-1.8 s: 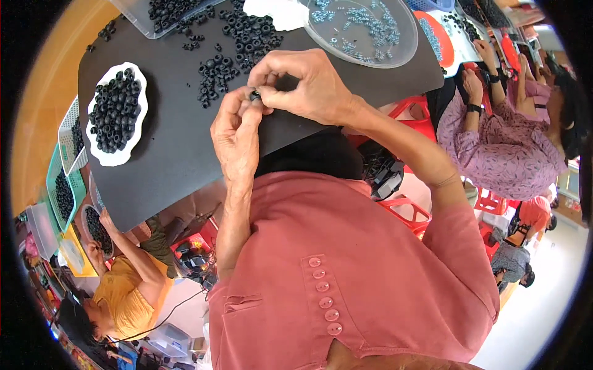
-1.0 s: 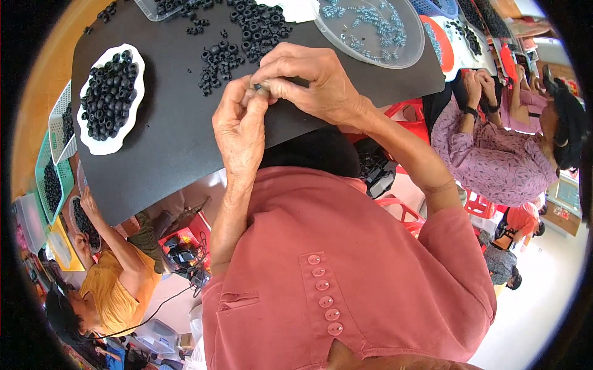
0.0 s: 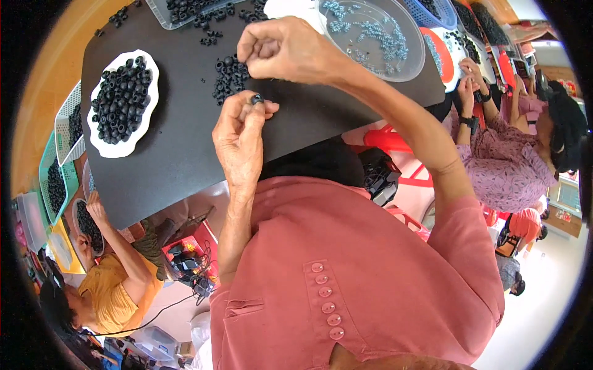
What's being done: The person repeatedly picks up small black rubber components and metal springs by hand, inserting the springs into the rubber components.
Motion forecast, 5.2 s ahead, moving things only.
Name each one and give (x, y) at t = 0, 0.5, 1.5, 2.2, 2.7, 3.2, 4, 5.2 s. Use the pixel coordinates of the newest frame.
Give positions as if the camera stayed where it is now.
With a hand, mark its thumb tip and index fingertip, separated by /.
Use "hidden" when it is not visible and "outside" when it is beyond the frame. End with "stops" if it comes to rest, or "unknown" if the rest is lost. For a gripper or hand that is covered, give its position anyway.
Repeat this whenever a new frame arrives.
black rubber component: (257, 99) (262, 95) (263, 96) (269, 93) (269, 94) (274, 91) (303, 91) hidden
left hand: (259, 105)/(261, 96) (260, 102)/(267, 93) (262, 101)/(270, 92) (262, 100)/(270, 93) (259, 100)/(266, 93) (261, 97)/(272, 88) (247, 96)/(267, 100) (260, 102)/(281, 105)
right hand: (253, 66)/(243, 58) (272, 88)/(260, 90) (271, 97)/(259, 87) (272, 103)/(262, 87) (271, 103)/(263, 82) (273, 99)/(267, 79) (302, 100)/(303, 82) (230, 20)/(218, 22)

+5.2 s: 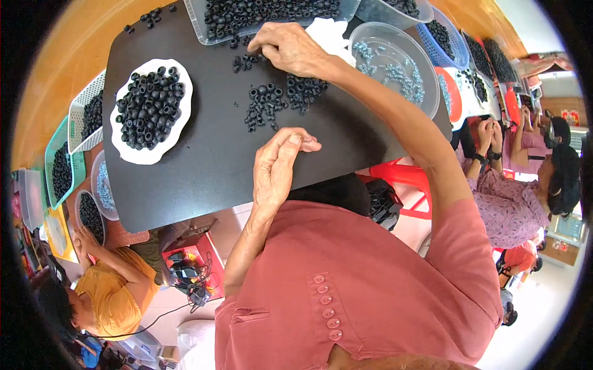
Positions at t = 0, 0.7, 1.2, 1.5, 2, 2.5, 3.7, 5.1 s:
black rubber component: (237, 63) (237, 63) (236, 61) (236, 59) (270, 78) (327, 114) (340, 128) (334, 126)
left hand: (292, 134)/(309, 139) (298, 137)/(312, 140) (298, 136)/(311, 140) (268, 134)/(279, 132) (247, 103)/(233, 85) (283, 106)/(288, 101) (300, 126)/(300, 115) (309, 126)/(314, 115)
right hand: (265, 44)/(252, 44) (258, 42)/(246, 44) (234, 72)/(224, 66) (237, 63)/(230, 56) (258, 76)/(250, 63) (303, 112)/(298, 91) (316, 129)/(316, 120) (322, 115)/(319, 109)

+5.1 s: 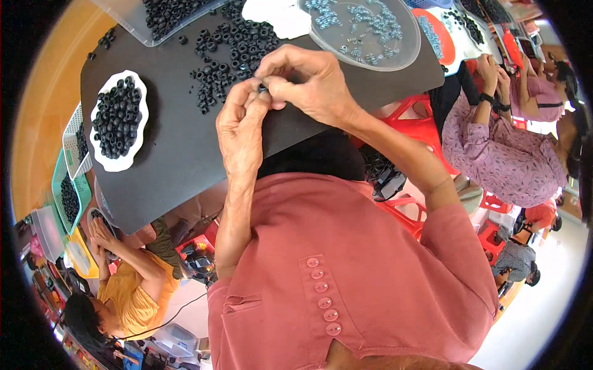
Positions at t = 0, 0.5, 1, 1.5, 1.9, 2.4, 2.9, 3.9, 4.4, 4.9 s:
black rubber component: (262, 89) (247, 98) (246, 113) (242, 112) (243, 108) (253, 96) (253, 92) (259, 92) (258, 90) (262, 95)
left hand: (261, 95)/(265, 83) (251, 103)/(251, 94) (247, 122)/(247, 109) (245, 121)/(243, 107) (244, 114)/(245, 103) (253, 105)/(255, 93) (253, 101)/(256, 87) (259, 99)/(260, 84) (257, 98)/(263, 86) (255, 100)/(264, 92)
right hand: (270, 80)/(264, 75) (253, 92)/(254, 87) (206, 56)/(200, 54) (261, 81)/(255, 74) (280, 89)/(269, 81) (264, 90)/(255, 86) (266, 85)/(255, 84) (270, 88)/(259, 84) (270, 91)/(257, 82) (265, 109)/(258, 84)

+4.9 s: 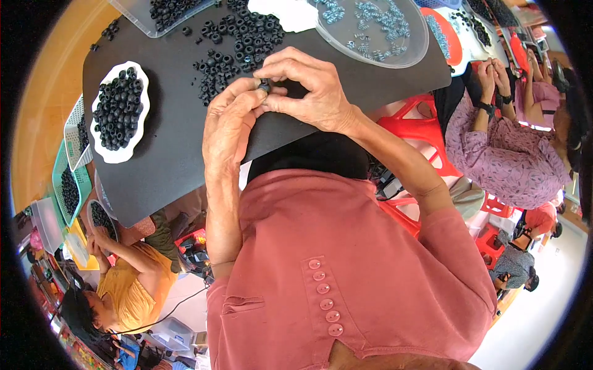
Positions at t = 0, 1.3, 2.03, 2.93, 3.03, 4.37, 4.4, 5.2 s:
black rubber component: hidden hidden hidden (216, 52) (226, 64) (254, 81) (254, 80) (259, 92)
left hand: (257, 91)/(266, 83) (246, 89)/(265, 96) (258, 96)/(271, 99) (249, 95)/(259, 92) (237, 93)/(245, 83) (256, 91)/(252, 78) (256, 91)/(251, 78) (260, 96)/(260, 87)
right hand: (267, 100)/(260, 75) outside (214, 21)/(206, 22) (224, 56)/(209, 46) (234, 71)/(220, 57) (270, 81)/(270, 72) (271, 79)/(271, 71) (356, 8)/outside

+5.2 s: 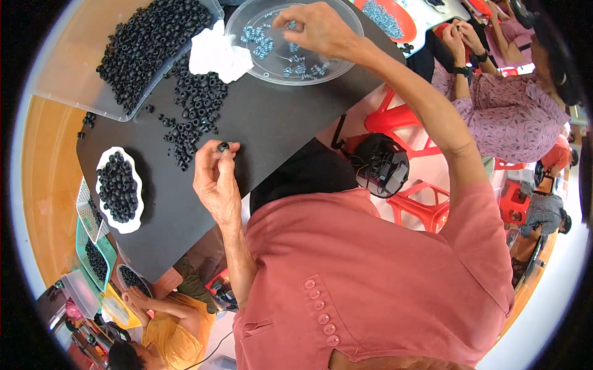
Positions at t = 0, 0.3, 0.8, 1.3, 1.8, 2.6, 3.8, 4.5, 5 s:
right hand: (284, 32)/(279, 23) (281, 35)/(276, 30) (274, 48)/(268, 37) (265, 54)/(257, 47) (280, 47)/(276, 40) (290, 35)/(288, 31) (226, 141)/(219, 140) (232, 139)/(221, 139) (223, 139)/(217, 142)

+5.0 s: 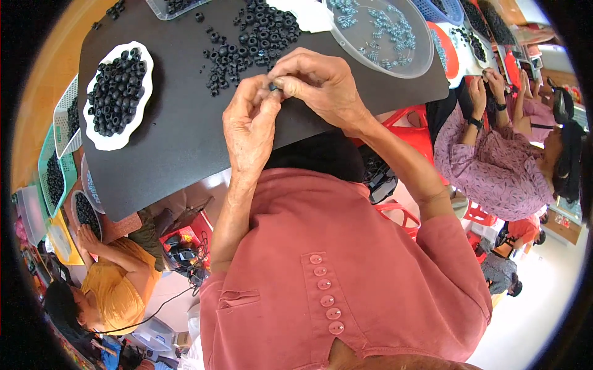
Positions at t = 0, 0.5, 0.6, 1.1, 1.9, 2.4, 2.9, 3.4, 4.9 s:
black rubber component: (273, 86) (267, 94) (269, 93) (262, 93) (260, 91) (260, 94) (260, 89) (261, 92) (273, 90)
left hand: (272, 94)/(276, 84) (267, 99)/(268, 94) (269, 100)/(270, 94) (264, 100)/(264, 93) (259, 98)/(262, 87) (261, 99)/(262, 89) (256, 100)/(258, 87) (255, 98)/(261, 85) (259, 94)/(274, 86)
right hand: (283, 81)/(275, 81) (221, 21)/(215, 16) (216, 21)/(210, 18) (242, 40)/(239, 36) (270, 90)/(263, 82) (271, 94)/(261, 88) (271, 95)/(258, 83) (271, 106)/(258, 85) (270, 100)/(265, 79)

